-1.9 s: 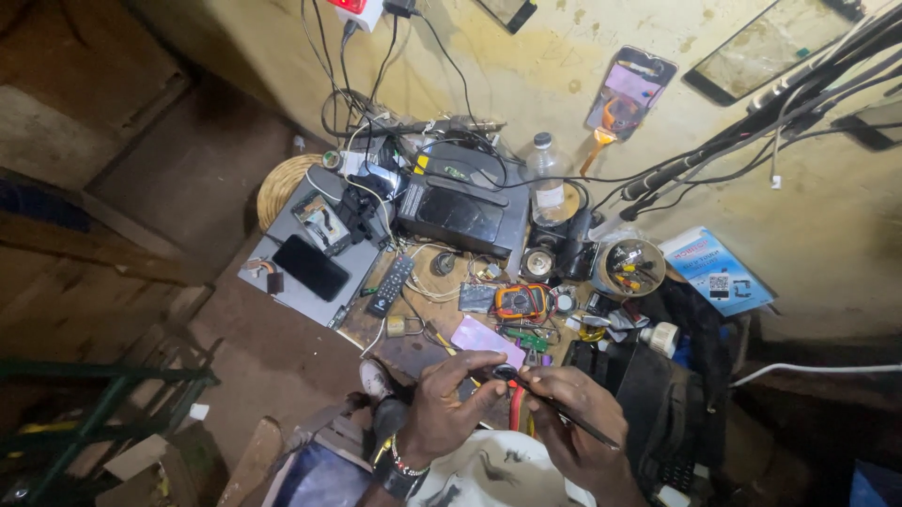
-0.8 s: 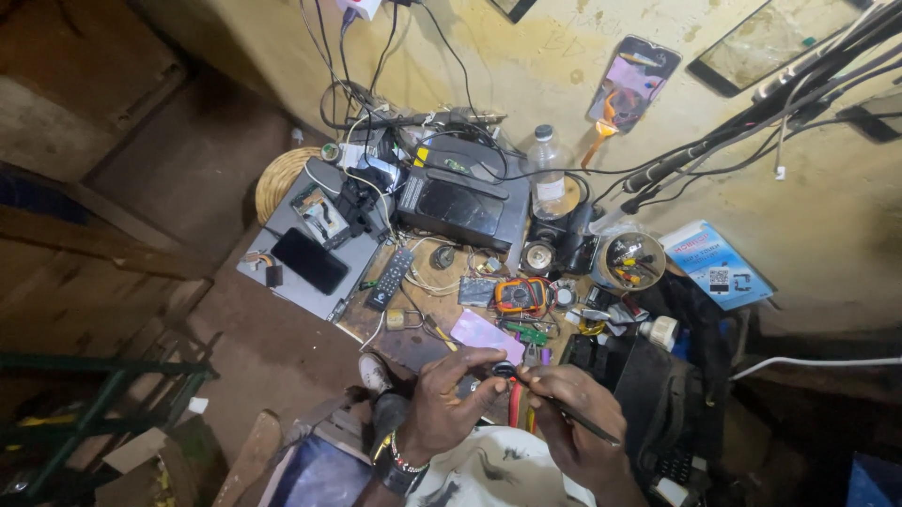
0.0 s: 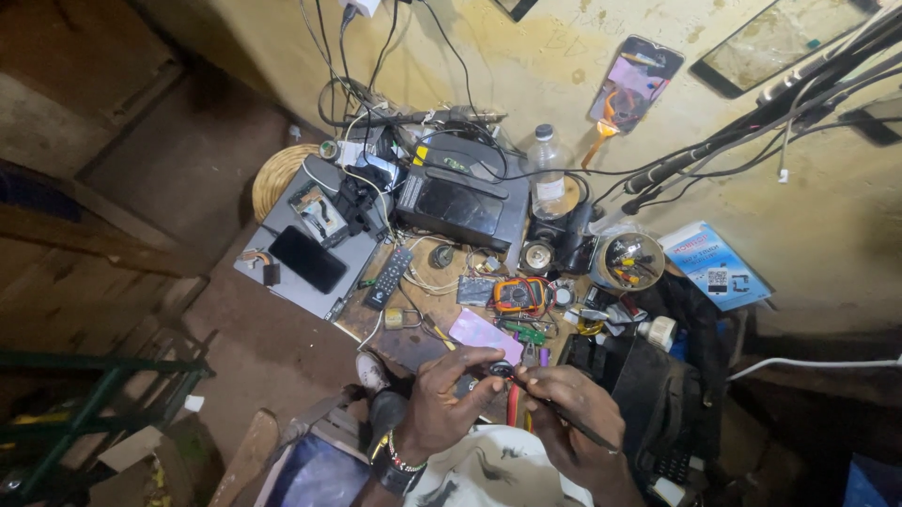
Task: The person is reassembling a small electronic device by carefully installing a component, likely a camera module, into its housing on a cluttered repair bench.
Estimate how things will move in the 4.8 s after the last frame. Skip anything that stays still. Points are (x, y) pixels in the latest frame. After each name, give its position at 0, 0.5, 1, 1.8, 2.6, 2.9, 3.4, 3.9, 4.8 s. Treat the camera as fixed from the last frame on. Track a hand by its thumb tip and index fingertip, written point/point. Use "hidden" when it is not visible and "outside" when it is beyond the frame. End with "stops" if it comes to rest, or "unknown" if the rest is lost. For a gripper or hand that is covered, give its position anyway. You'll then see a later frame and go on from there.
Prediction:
right hand: (534, 404)/(528, 383) (532, 403)/(527, 381) (535, 404)/(532, 379) (535, 403)/(531, 379) (535, 395)/(530, 378) (537, 400)/(533, 376) (549, 402)/(545, 382) (546, 399)/(541, 380) (545, 397)/(547, 369)

